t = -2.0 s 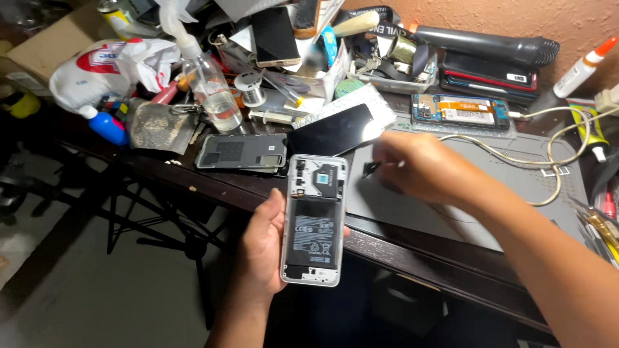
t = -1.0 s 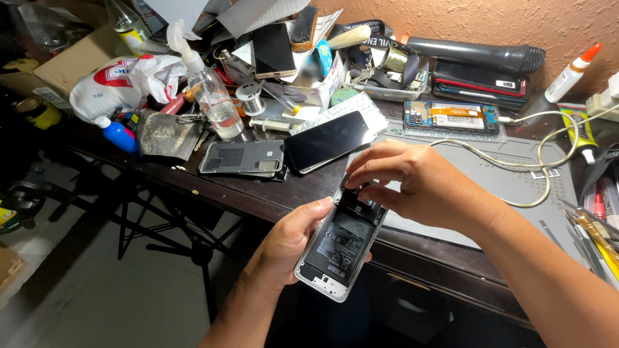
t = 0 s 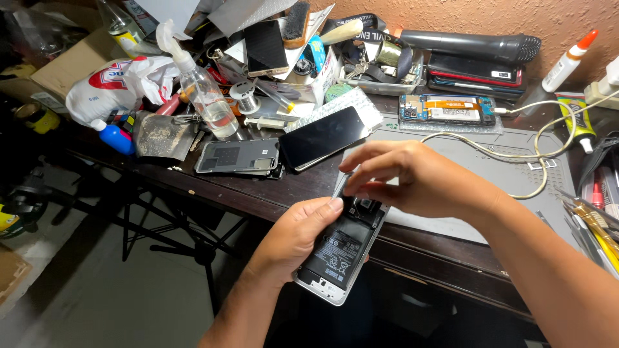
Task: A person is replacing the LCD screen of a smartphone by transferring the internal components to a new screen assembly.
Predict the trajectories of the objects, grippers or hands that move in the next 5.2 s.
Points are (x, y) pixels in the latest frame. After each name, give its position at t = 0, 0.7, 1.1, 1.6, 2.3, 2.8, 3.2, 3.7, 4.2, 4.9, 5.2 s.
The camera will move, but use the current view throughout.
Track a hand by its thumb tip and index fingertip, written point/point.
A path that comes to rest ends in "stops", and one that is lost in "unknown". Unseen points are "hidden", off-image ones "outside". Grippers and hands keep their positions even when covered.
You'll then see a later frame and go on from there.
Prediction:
white-framed smartphone: (341, 240) (351, 242) (351, 240) (261, 245) (212, 243) (294, 209) (373, 212) (377, 216) (380, 214) (321, 154) (334, 144)
small black camera cover: (348, 194) (348, 196) (347, 195) (241, 201) (186, 207) (285, 164) (379, 164) (377, 163) (371, 164) (299, 129) hidden
light blue phone back cover: (237, 156) (237, 156) (237, 156) (237, 156) (289, 176) (342, 197) (377, 214) (381, 216) (382, 215) (320, 149) hidden
left hand: (343, 201)/(355, 223) (343, 201)/(356, 222) (342, 201)/(360, 218) (232, 212)/(276, 210) (162, 219)/(221, 202) (260, 169)/(310, 170) (358, 168)/(410, 182) (370, 171)/(411, 173) (383, 190)/(404, 170) (313, 140)/(342, 132) (309, 149)/(302, 142)
right hand: (358, 193)/(346, 197) (338, 185)/(340, 190) (337, 179)/(338, 184) (317, 165)/(315, 165) (267, 142)/(271, 138) (382, 125)/(372, 117) (382, 145)/(369, 151) (390, 148)/(379, 149) (395, 156)/(377, 149) (329, 216)/(322, 158) (373, 167)/(355, 141)

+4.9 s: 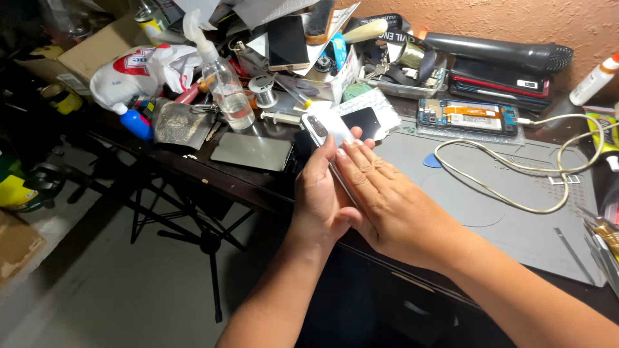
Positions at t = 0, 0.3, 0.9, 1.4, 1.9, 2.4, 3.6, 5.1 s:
white-framed smartphone: (337, 153) (350, 143) (325, 175) (335, 170) (389, 166) (447, 121) (427, 127) (432, 124)
loose LCD screen panel: (356, 126) (356, 126) (356, 126) (356, 126) (356, 126) (348, 134) (337, 93) (406, 111)
left hand: (329, 138)/(358, 132) (325, 146)/(318, 139) (295, 160)/(300, 165) (320, 164)/(313, 149) (345, 166)/(344, 150) (337, 154)/(337, 122) (327, 93)/(342, 85) (417, 133)/(390, 104)
right hand: (340, 215)/(338, 156) (388, 170)/(372, 141) (363, 191)/(345, 181) (347, 207)/(361, 150) (403, 153)/(389, 134) (466, 112)/(450, 98) (441, 130)/(463, 92) (417, 138)/(454, 97)

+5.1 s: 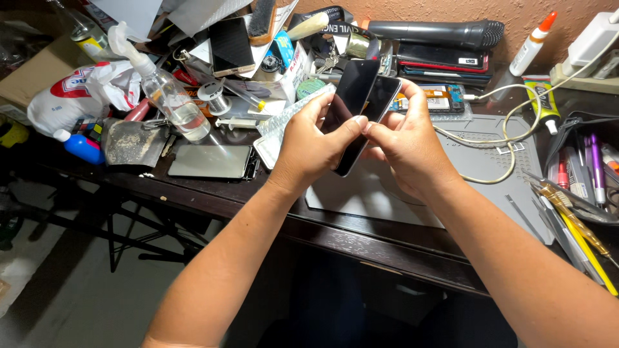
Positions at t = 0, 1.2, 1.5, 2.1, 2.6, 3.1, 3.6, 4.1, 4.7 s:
white-framed smartphone: (377, 111) (380, 122) (380, 117) (379, 115) (408, 93) (413, 96) (408, 86) (399, 98) (416, 68)
loose LCD screen panel: (350, 102) (373, 118) (374, 113) (367, 117) (407, 89) (422, 92) (424, 79) (408, 92) (425, 62)
bubble wrap sleeve: (290, 124) (290, 124) (290, 124) (306, 121) (316, 119) (332, 109) (332, 103) (331, 104) (330, 119)
left hand: (363, 122)/(337, 96) (370, 162)/(346, 100) (371, 154)/(346, 98) (350, 148)/(367, 85) (329, 125)/(313, 72) (344, 132)/(326, 80) (337, 131)/(330, 72) (339, 135)/(325, 65) (354, 140)/(337, 69)
right hand: (364, 127)/(394, 82) (385, 109)/(404, 85) (383, 105)/(405, 80) (383, 107)/(395, 73) (419, 81)/(443, 64) (422, 84)/(445, 67) (418, 78)/(443, 51) (408, 90)/(427, 62) (443, 63)/(463, 47)

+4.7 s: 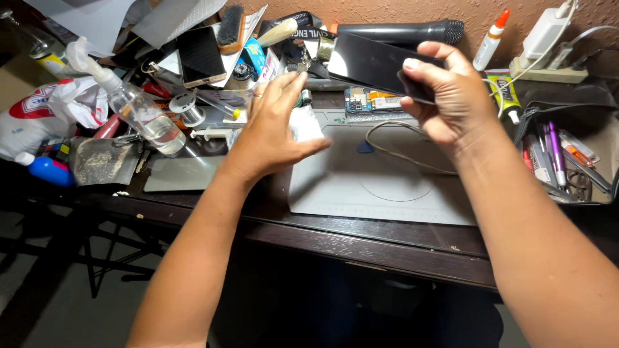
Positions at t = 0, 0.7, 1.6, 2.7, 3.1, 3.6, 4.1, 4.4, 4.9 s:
white-framed smartphone: (382, 71) (327, 104) (317, 107) (332, 118) (347, 119) (361, 108) (375, 110) (377, 107) (365, 108)
loose LCD screen panel: (385, 66) (357, 91) (329, 97) (334, 111) (348, 108) (360, 98) (375, 102) (377, 102) (365, 104)
bubble wrap sleeve: (302, 126) (249, 153) (249, 153) (249, 153) (249, 153) (249, 153) (298, 137) (297, 130) (288, 120)
left hand: (329, 144)/(306, 75) (271, 57)/(303, 42) (251, 72)/(292, 52) (308, 84)/(322, 79) (318, 83)/(333, 77) (317, 75)/(332, 85) (310, 163)/(303, 100) (314, 157)/(303, 94) (312, 145)/(292, 77)
right hand: (407, 64)/(424, 48) (375, 87)/(390, 75) (350, 124)/(340, 110) (357, 86)/(346, 92) (360, 100)/(381, 86) (370, 90)/(388, 79) (376, 95)/(397, 79) (379, 98)/(397, 80) (371, 97)/(388, 73)

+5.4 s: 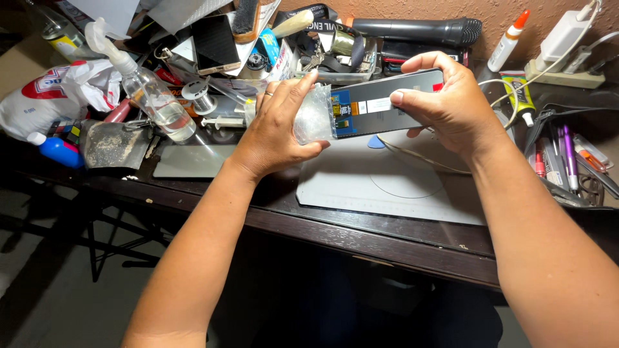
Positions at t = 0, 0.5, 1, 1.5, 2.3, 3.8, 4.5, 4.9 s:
white-framed smartphone: (385, 108) (373, 116) (386, 116) (348, 114) (318, 115) (344, 110) (307, 115) (313, 123)
loose LCD screen panel: (385, 104) (370, 111) (378, 107) (349, 106) (319, 108) (340, 101) (308, 109) (313, 116)
bubble wrap sleeve: (309, 116) (315, 116) (327, 108) (307, 102) (302, 106) (317, 95) (297, 105) (305, 114)
left hand: (325, 148)/(315, 75) (333, 151)/(331, 76) (366, 148)/(376, 57) (272, 68)/(277, 56) (256, 85)/(282, 78) (304, 66)/(305, 69) (283, 83)/(308, 76) (304, 99)/(321, 88)
right hand: (393, 97)/(403, 72) (375, 103)/(387, 78) (378, 97)/(391, 75) (364, 94)/(379, 82) (362, 115)/(352, 91) (376, 92)/(368, 101) (345, 127)/(345, 101) (346, 122)/(345, 100)

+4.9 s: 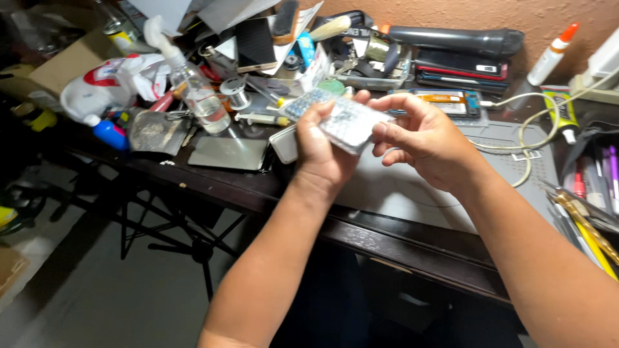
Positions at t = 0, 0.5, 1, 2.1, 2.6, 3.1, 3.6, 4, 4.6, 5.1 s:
white-framed smartphone: (340, 126) (342, 132) (343, 145) hidden hidden hidden hidden hidden hidden hidden
loose LCD screen panel: (340, 119) (333, 125) (336, 138) (246, 147) (230, 142) stops
bubble wrap sleeve: (334, 116) (328, 125) (333, 138) (247, 146) (228, 143) stops
left hand: (334, 103)/(351, 94) (346, 114)/(366, 118) (340, 186)/(337, 117) (236, 178)/(260, 127) (397, 117)/(415, 81) (385, 86)/(394, 82) (386, 90)/(395, 87) (383, 87)/(393, 84) (379, 101)/(390, 97) (387, 113)/(398, 88)
right hand: (373, 127)/(374, 105) (382, 122)/(374, 100) (370, 131)/(368, 110) (348, 161)/(343, 154) (483, 40)/(476, 29) (490, 130)/(476, 119) (475, 141)/(455, 133) (484, 122)/(473, 117) (459, 116)/(453, 97) (457, 121)/(448, 89)

